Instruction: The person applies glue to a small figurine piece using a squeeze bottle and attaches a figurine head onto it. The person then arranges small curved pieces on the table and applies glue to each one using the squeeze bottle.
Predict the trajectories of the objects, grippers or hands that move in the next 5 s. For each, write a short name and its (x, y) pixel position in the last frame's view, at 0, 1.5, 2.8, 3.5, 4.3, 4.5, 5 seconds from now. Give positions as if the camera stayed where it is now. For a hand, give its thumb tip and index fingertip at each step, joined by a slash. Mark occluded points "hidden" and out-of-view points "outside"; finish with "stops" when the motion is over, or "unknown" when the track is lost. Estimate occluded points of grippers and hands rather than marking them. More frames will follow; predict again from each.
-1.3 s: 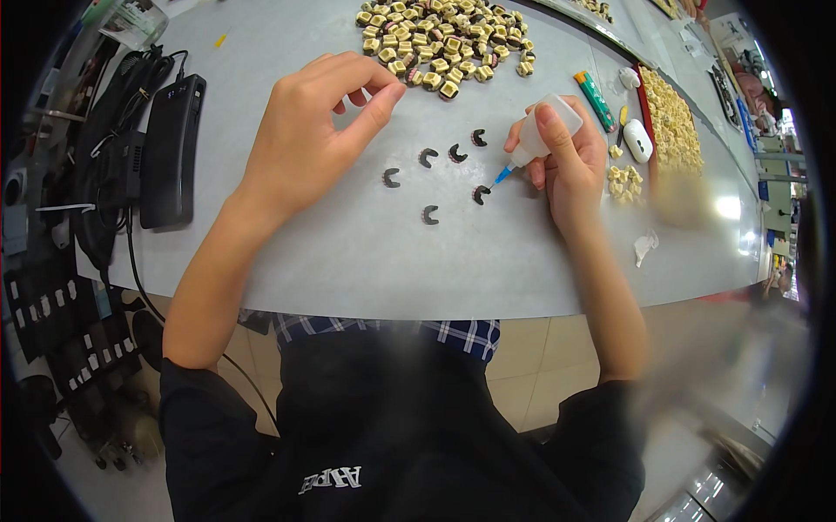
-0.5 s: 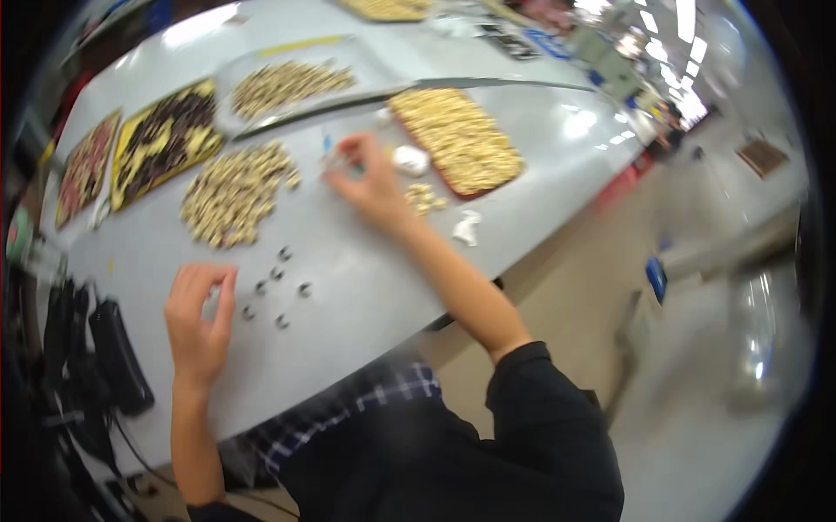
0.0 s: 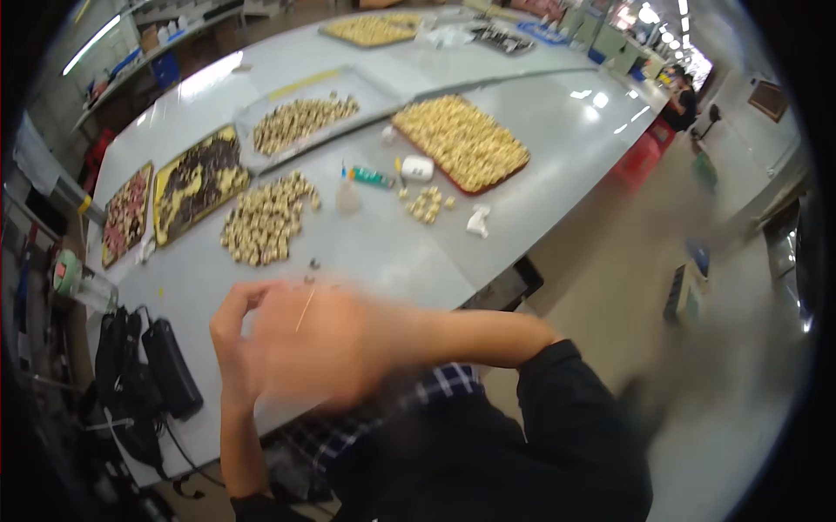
left hand: (274, 299)/(279, 287) (386, 394)/(390, 392) (416, 424)/(386, 386) (411, 420)/(383, 381) (365, 402)/(377, 347) (364, 402)/(372, 343) (364, 418)/(357, 381)
right hand: (291, 392)/(274, 381) outside outside outside outside stops

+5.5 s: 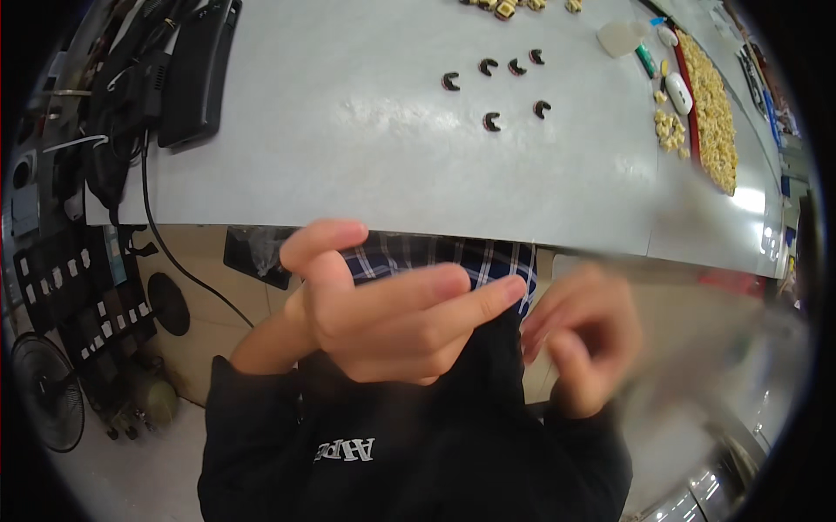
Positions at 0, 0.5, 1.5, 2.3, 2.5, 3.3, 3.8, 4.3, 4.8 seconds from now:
left hand: (446, 317)/(438, 319) (397, 394)/(421, 377) (370, 384)/(444, 354) (373, 383)/(421, 409) (389, 370)/(440, 409) (427, 332)/(429, 290) (419, 365)/(446, 342) (387, 392)/(445, 442) (415, 390)/(471, 423)
right hand: (542, 343)/(550, 313) (518, 353)/(532, 323) (489, 356)/(502, 339) (482, 327)/(498, 309) (479, 345)/(493, 321) (541, 279)/(506, 306) (542, 305)/(508, 322) (538, 309)/(505, 321) (491, 361)/(513, 331)

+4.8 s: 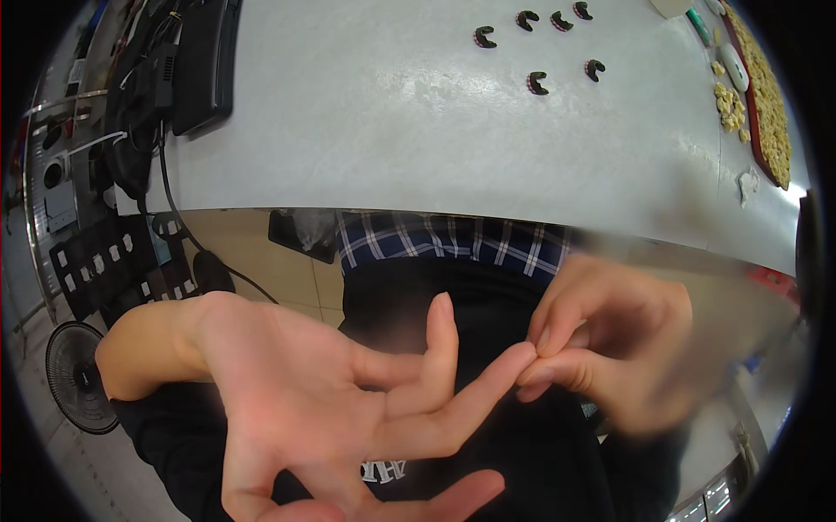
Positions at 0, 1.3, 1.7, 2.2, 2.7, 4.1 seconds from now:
left hand: (444, 387)/(495, 435) (449, 292)/(476, 267) (473, 340)/(512, 310) (506, 356)/(521, 320) (474, 335)/(525, 311) (527, 123)/(530, 69)
right hand: (525, 371)/(554, 338) (577, 314)/(528, 323) (560, 339)/(527, 333) (511, 367)/(509, 357) (586, 336)/(548, 344) (722, 116)/(730, 124)

